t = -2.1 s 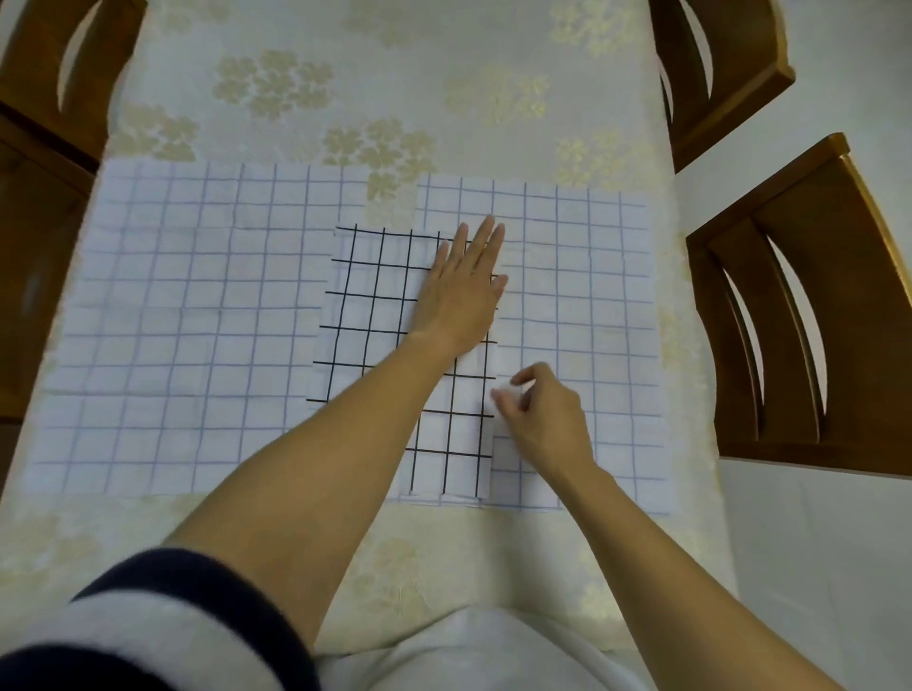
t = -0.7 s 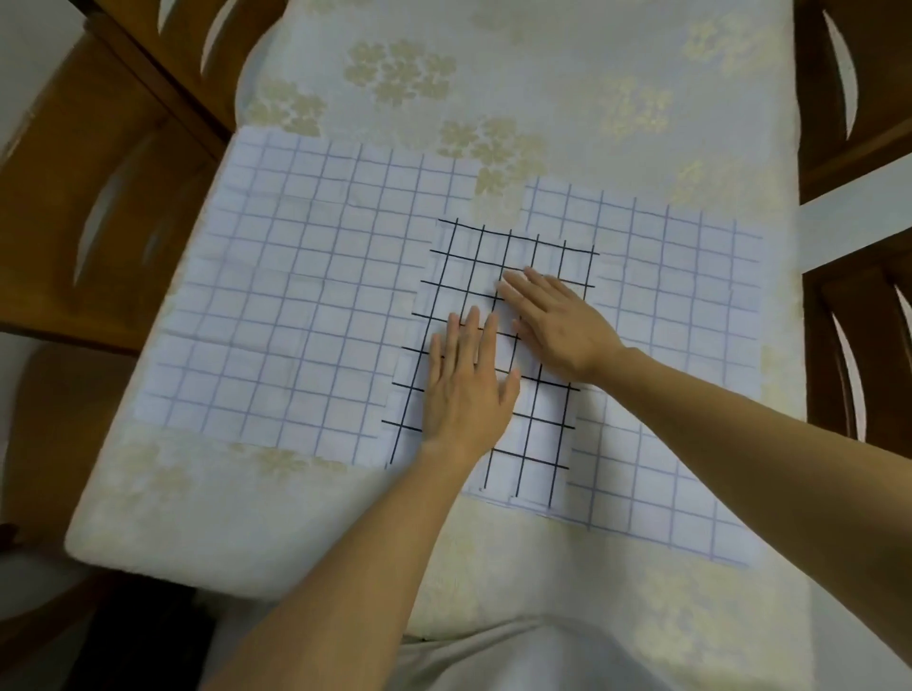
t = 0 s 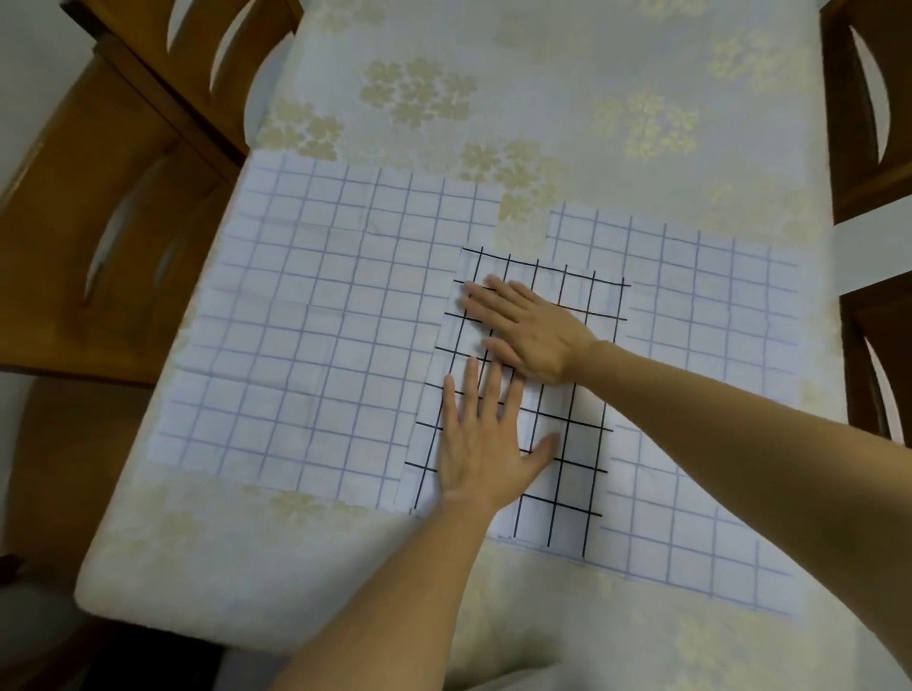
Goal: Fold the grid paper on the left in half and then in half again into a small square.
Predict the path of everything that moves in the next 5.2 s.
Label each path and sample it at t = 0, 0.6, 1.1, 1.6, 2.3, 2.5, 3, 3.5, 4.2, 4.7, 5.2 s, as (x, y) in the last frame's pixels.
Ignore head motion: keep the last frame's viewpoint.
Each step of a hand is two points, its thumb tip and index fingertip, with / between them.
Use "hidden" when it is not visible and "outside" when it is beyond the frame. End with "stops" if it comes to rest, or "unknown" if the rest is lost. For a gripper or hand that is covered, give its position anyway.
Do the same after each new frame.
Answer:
white sheet with black grid lines: (524, 396) (524, 396) (524, 396) (524, 396) (524, 396) (524, 396) (569, 452) (608, 449) (603, 469) (622, 467) (622, 467)
left hand: (555, 431)/(511, 363) (558, 435)/(516, 373) (469, 442)/(430, 392) (576, 448)/(539, 388) (578, 428)/(545, 378) (589, 401)/(614, 360) (640, 418)/(635, 403) (631, 358)/(620, 362) (519, 360)/(508, 353) (572, 405)/(575, 361) (578, 428)/(556, 368)
right hand: (488, 337)/(469, 296) (463, 344)/(454, 320) (459, 342)/(445, 294) (519, 335)/(501, 299) (636, 381)/(648, 391) (604, 426)/(616, 458) (648, 454)/(657, 462) (684, 390)/(705, 416) (693, 379)/(695, 381) (600, 413)/(607, 370) (672, 399)/(696, 369)

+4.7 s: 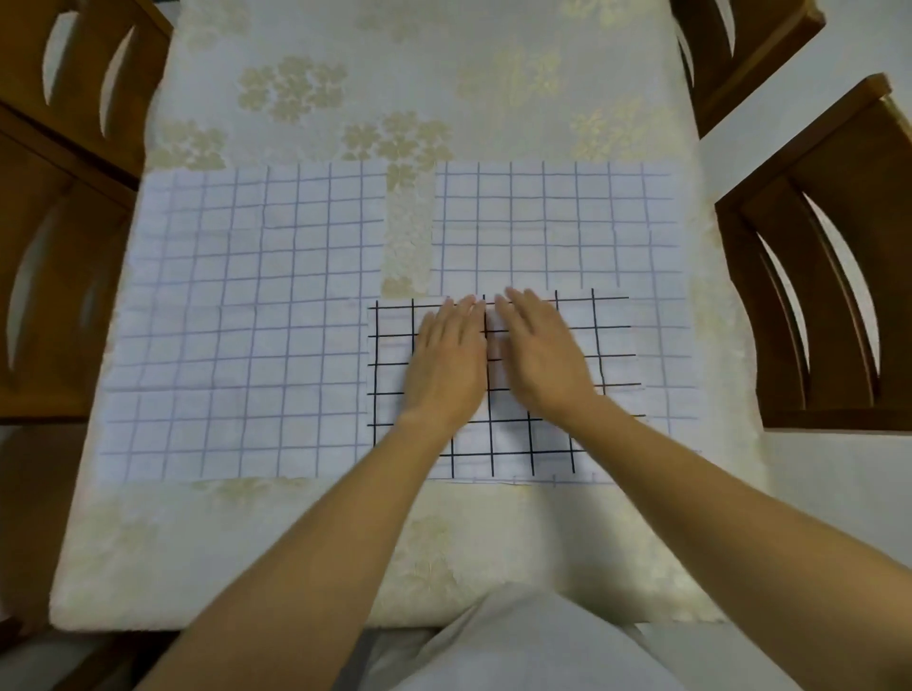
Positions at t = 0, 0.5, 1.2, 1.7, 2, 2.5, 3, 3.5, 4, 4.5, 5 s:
white sheet with black grid lines: (506, 385) (506, 385) (506, 385) (517, 375) (521, 376) (481, 381) (438, 382) stops
left hand: (477, 341)/(473, 302) (485, 361)/(458, 312) (489, 370)/(470, 321) (506, 351)/(489, 304) (503, 350)/(489, 303) (504, 349)/(490, 301) (355, 300)/(397, 309) (388, 337)/(380, 324) (420, 368)/(399, 336) (415, 370)/(397, 335) (502, 409)/(459, 350)
right hand: (506, 343)/(506, 304) (572, 318)/(592, 287) (607, 289)/(624, 279) (629, 339)/(647, 373) (639, 328)/(636, 353) (551, 322)/(546, 301) (399, 344)/(418, 299) (474, 393)/(471, 351) (465, 396)/(470, 347) (460, 395)/(463, 349) (494, 364)/(478, 337)

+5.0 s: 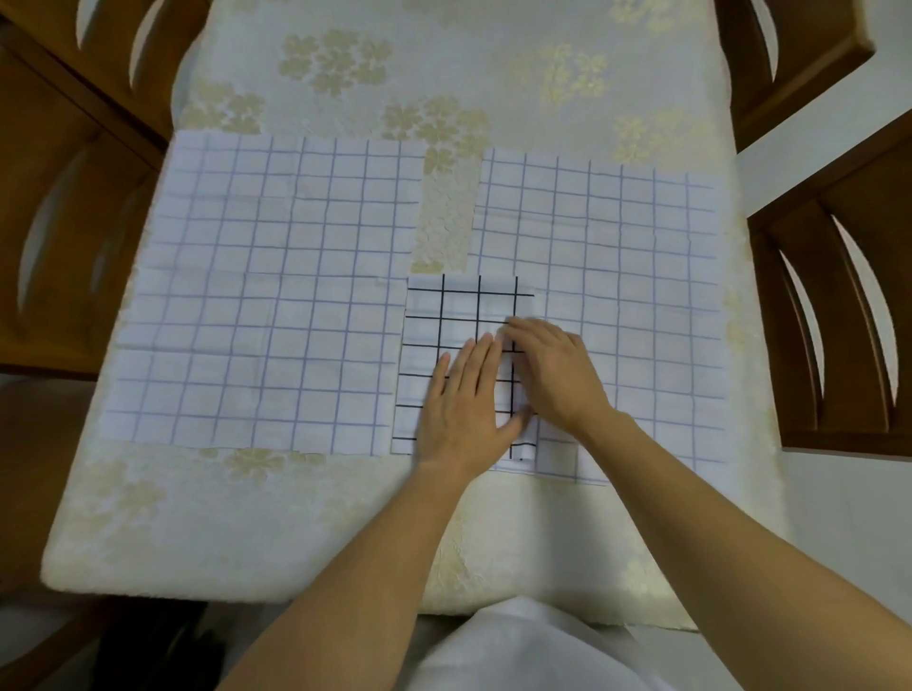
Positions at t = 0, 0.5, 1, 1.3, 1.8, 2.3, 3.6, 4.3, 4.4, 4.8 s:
white sheet with black grid lines: (467, 366) (467, 366) (467, 366) (466, 365) (486, 393) (507, 352) (525, 362) stops
left hand: (526, 402)/(487, 338) (545, 422)/(501, 339) (548, 420)/(500, 340) (501, 372)/(501, 330) (522, 328)/(515, 320) (506, 260)/(492, 261) (523, 349)/(504, 301) (508, 339)/(502, 290) stops
right hand: (520, 356)/(506, 328) (532, 311)/(533, 269) (539, 335)/(552, 335) (522, 369)/(534, 374) (542, 382)/(543, 381) (595, 326)/(591, 329) (571, 320)/(589, 294) (590, 326)/(621, 351) (600, 323)/(612, 353) (595, 335)/(610, 360)

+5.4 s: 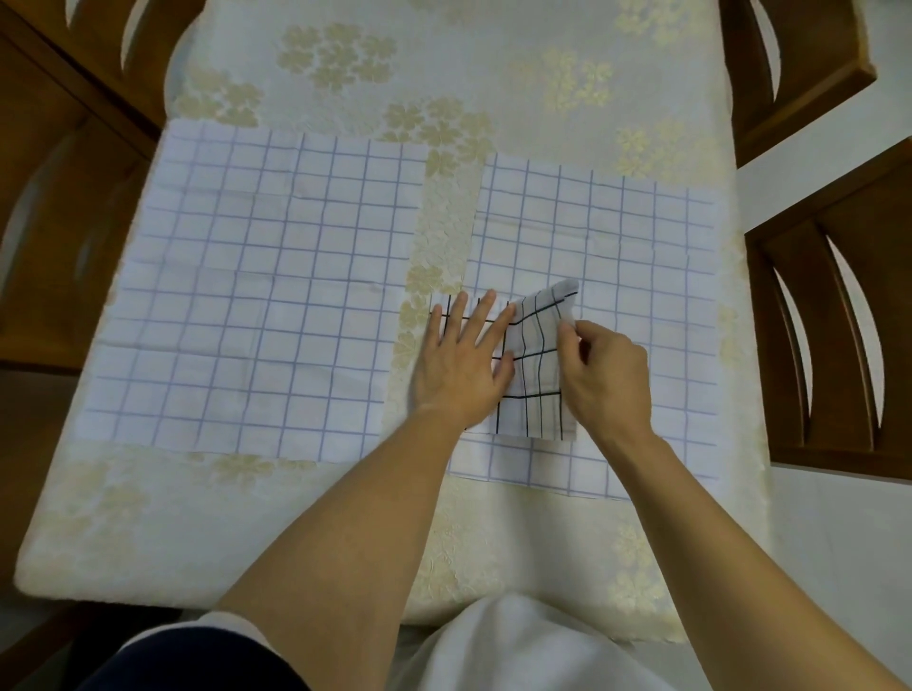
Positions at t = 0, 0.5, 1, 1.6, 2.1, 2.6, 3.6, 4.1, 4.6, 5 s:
white sheet with black grid lines: (513, 366) (483, 377) (485, 377) (496, 361) (469, 359) (463, 358) (459, 357) (461, 362) (462, 367) (484, 355)
left hand: (511, 351)/(505, 300) (503, 365)/(494, 299) (500, 358)/(488, 297) (484, 323)/(485, 296) (479, 273)/(476, 314) (460, 296)/(430, 315) (486, 296)/(474, 278) (484, 296)/(474, 291) (502, 317)/(495, 287) (502, 285)/(488, 287)
right hand: (567, 321)/(566, 363) (510, 347)/(514, 321) (497, 448)/(515, 363) (522, 389)/(538, 343) (477, 396)/(495, 341) (446, 413)/(475, 354) (441, 415)/(459, 366) (444, 407)/(458, 372) (493, 354)/(509, 357) (518, 343)/(523, 349)

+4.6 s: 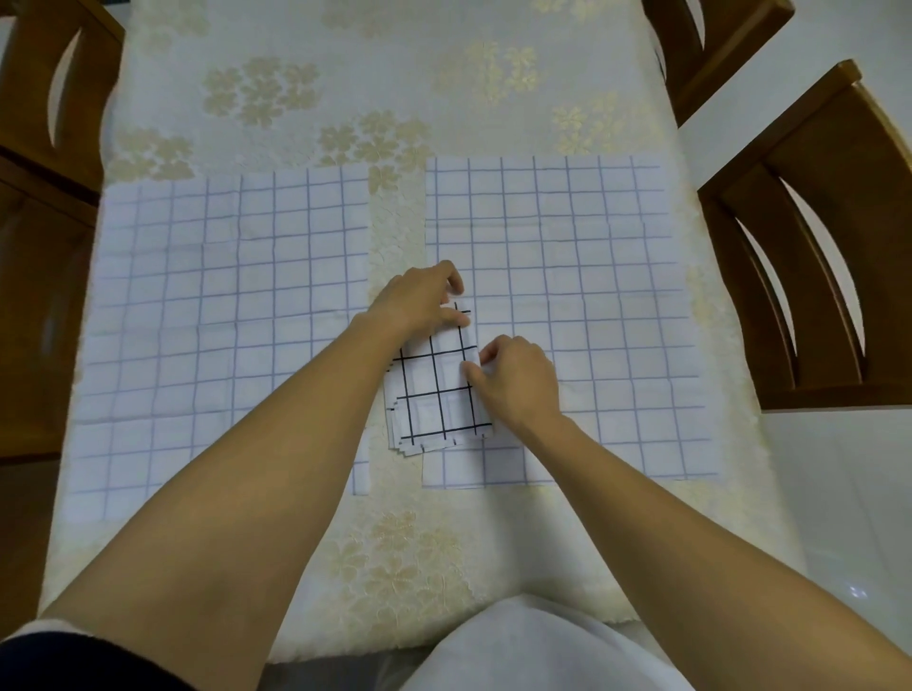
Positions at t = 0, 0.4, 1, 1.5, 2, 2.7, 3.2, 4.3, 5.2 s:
white sheet with black grid lines: (437, 378) (453, 364) (497, 385) (493, 385) (493, 385) (493, 385) (493, 385) (553, 441) outside
left hand: (469, 320)/(457, 291) (458, 290)/(447, 294) (441, 344)/(414, 334) (477, 383)/(472, 334) (474, 367)/(446, 320) (464, 368)/(434, 320) (461, 379)/(428, 330) (482, 392)/(482, 409) (901, 622)/(824, 630)
right hand: (467, 359)/(484, 359) (486, 345)/(493, 349) (531, 328)/(543, 297) (488, 384)/(489, 341) (491, 369)/(501, 317) (510, 357)/(523, 306) (505, 368)/(528, 316) (607, 386)/(610, 380) outside

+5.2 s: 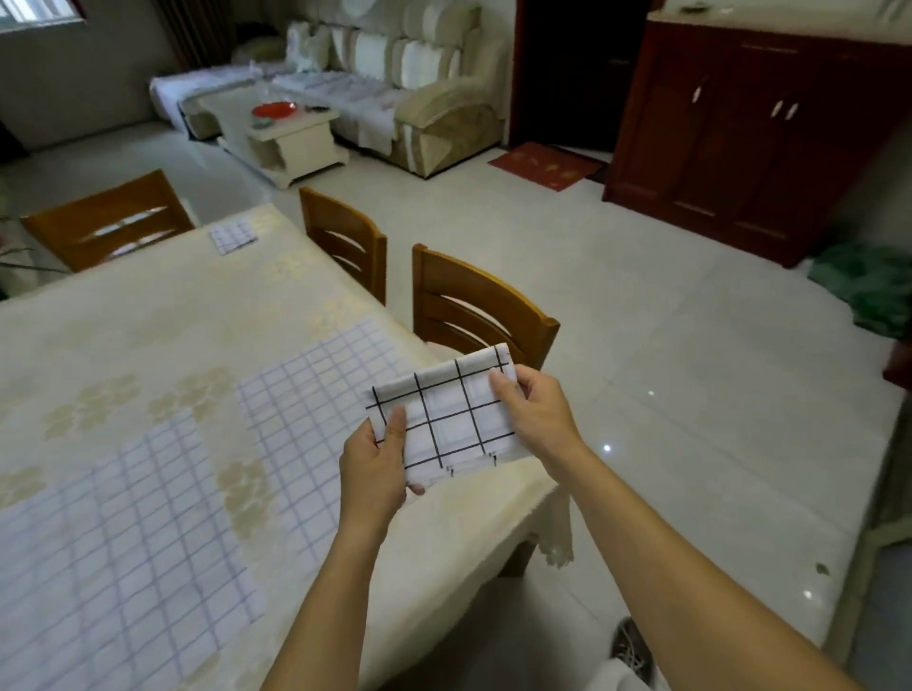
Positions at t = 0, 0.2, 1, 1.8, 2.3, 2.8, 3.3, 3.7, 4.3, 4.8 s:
white sheet with black grid lines: (447, 415) (532, 370) (688, 233) (586, 131) (514, 114) (414, 85) (350, 83) (305, 75) (221, 63) (137, 87)
left hand: (399, 409)/(412, 436) (484, 366)/(488, 402) (648, 219)/(654, 243) (558, 122)/(561, 145) (493, 102)/(499, 119) (391, 78)/(396, 99) (330, 75)/(336, 81) (287, 65)/(290, 74) (198, 56)/(207, 59) (118, 78)/(126, 85)
right hand: (492, 368)/(488, 393) (588, 328)/(591, 361) (727, 203)/(741, 229) (604, 109)/(607, 129) (519, 94)/(525, 112) (419, 65)/(431, 80) (353, 68)/(364, 78) (304, 59)/(314, 72) (222, 47)/(231, 60) (127, 72)/(138, 75)

